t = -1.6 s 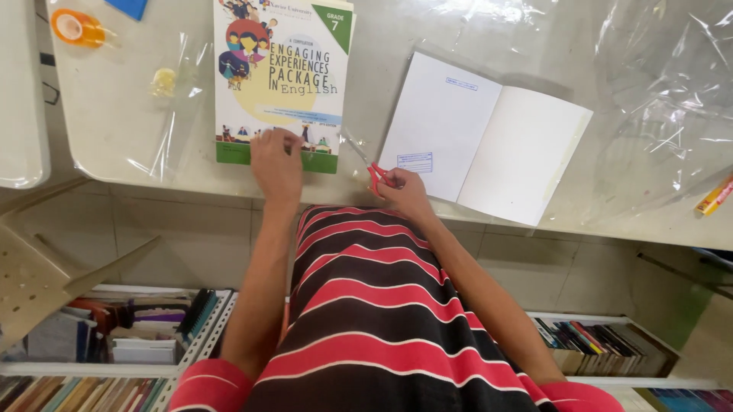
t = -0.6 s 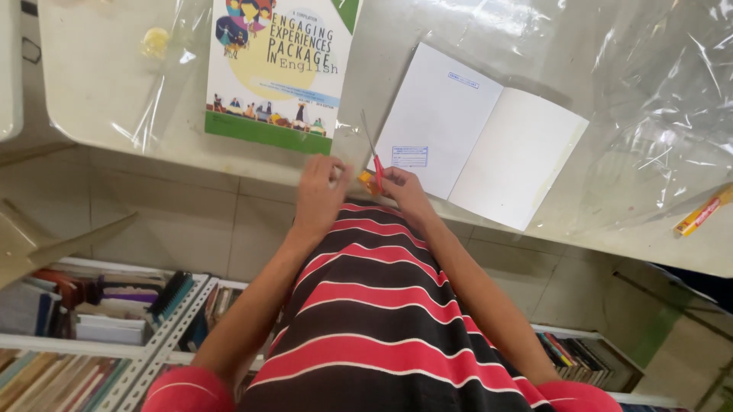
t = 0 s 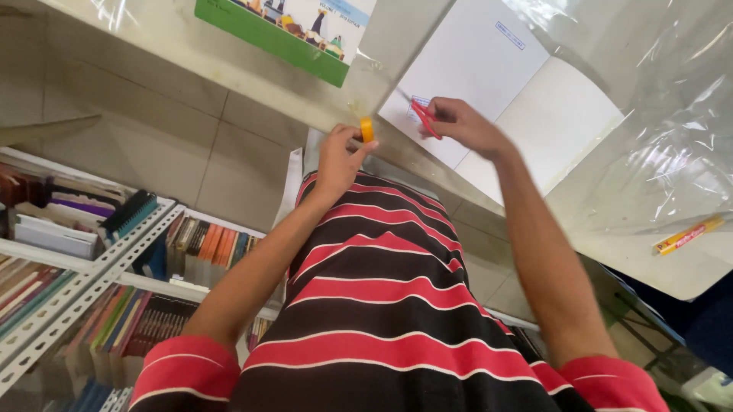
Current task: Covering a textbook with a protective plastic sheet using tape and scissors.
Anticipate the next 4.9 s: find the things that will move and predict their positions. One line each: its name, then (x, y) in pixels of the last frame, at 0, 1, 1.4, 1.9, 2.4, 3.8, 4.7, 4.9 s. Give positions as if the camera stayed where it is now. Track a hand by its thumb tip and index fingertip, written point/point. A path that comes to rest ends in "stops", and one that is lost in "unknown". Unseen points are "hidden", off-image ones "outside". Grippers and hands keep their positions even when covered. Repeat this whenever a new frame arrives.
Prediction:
red-handled scissors: (420, 112) (411, 120) (456, 110) (448, 117) stops
small orange tape roll: (366, 129) (379, 148) (392, 151) (411, 129) (415, 8) (448, 41) stops
left hand: (375, 145)/(367, 137) (385, 164)/(376, 155) (388, 172)/(388, 152) (401, 148)/(403, 134) (394, 18)/outside (459, 202)/(476, 199) (464, 201)/(465, 195) (463, 202)/(465, 195)
right hand: (428, 116)/(427, 119) (430, 134)/(442, 134) (459, 131)/(462, 132) (444, 146)/(449, 135) (506, 225)/(517, 231) (512, 242)/(537, 226) (517, 240)/(533, 229) (516, 237)/(527, 225)

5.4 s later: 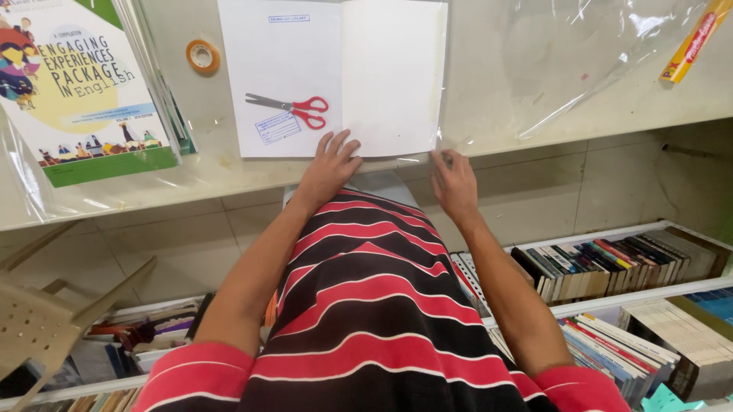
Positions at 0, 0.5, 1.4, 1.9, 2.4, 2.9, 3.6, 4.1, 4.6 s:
left hand: (350, 167)/(355, 160) (348, 170)/(352, 162) (363, 173)/(360, 155) (405, 156)/(429, 124) (402, 152)/(432, 126) (262, 160)/(238, 139) (151, 133)/(151, 136) (187, 144)/(180, 143) (136, 120)/(122, 111)
right hand: (436, 171)/(432, 151) (440, 144)/(438, 142) stops

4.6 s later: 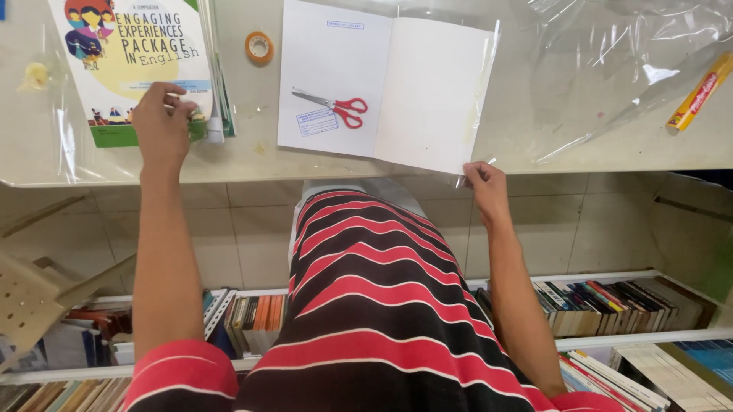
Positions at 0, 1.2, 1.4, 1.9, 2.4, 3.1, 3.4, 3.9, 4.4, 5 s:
left hand: (190, 106)/(180, 95) (448, 134)/(453, 117) (464, 157)/(470, 139) (468, 148)/(473, 131) (464, 160)/(476, 142) (455, 164)/(475, 148) (458, 170)/(471, 153) (461, 177)/(461, 164) (458, 176)/(465, 161) (467, 180)/(467, 156)

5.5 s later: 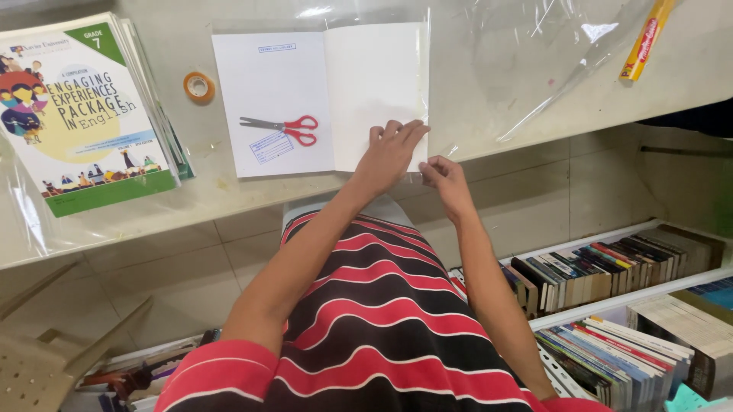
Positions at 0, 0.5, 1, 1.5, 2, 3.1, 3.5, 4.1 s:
left hand: (407, 157)/(422, 129) (401, 186)/(418, 168) (407, 187)/(418, 170) (408, 187)/(414, 168) (348, 191)/(347, 171) (329, 176)/(329, 171) (346, 174)/(329, 165) (389, 177)/(389, 171)
right hand: (422, 166)/(421, 169) (430, 165)/(424, 166) (429, 167)/(425, 167) (424, 178)/(421, 167) (424, 172)/(420, 165) (423, 157)/(424, 158) (423, 156)/(427, 155) (418, 177)/(421, 160)

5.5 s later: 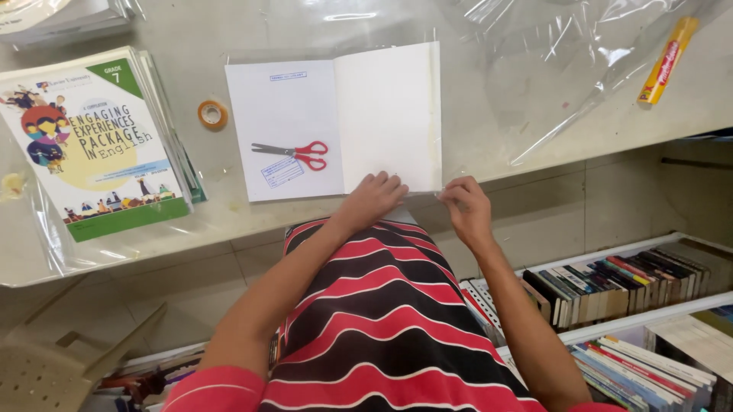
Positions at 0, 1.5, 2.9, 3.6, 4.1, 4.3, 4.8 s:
open book with clear plastic cover: (339, 127) (336, 129) (336, 128) (331, 131) (325, 131) stops
left hand: (398, 204)/(401, 192) (403, 186)/(395, 181) (388, 211)/(387, 208) (423, 173)/(419, 171) (423, 168)/(420, 166) stops
right hand: (443, 199)/(444, 196) (432, 176)/(433, 175) (423, 193)/(417, 198) (421, 210)/(417, 213) (401, 200)/(400, 202) (404, 196)/(400, 199) (406, 206)/(401, 206)

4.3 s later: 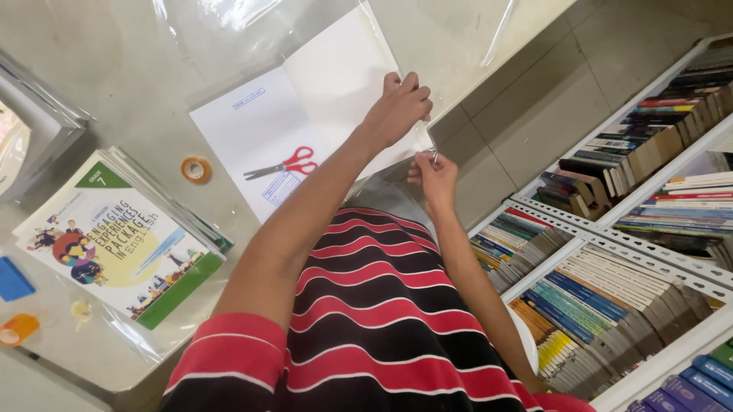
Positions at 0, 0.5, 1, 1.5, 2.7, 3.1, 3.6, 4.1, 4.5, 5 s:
open book with clear plastic cover: (312, 124) (311, 125) (314, 124) (310, 124) (313, 124) (306, 120) (303, 119) (310, 117) (309, 117) (323, 108)
left hand: (425, 116)/(419, 114) (421, 116)/(418, 115) (426, 121)/(421, 120) (431, 148)/(423, 143) (413, 184)/(422, 158) (411, 170)/(416, 154) (409, 158)/(407, 157) (415, 140)/(413, 142) (394, 160)/(382, 141) (357, 177)/(350, 172)
right hand: (416, 153)/(414, 157) (423, 161)/(418, 163) (437, 155)/(438, 152) (434, 164)/(433, 157) (433, 162)/(433, 155) (430, 170)/(434, 144) (425, 154)/(421, 147) (424, 141)/(422, 132) (431, 131)/(428, 136) (437, 119)/(436, 131)

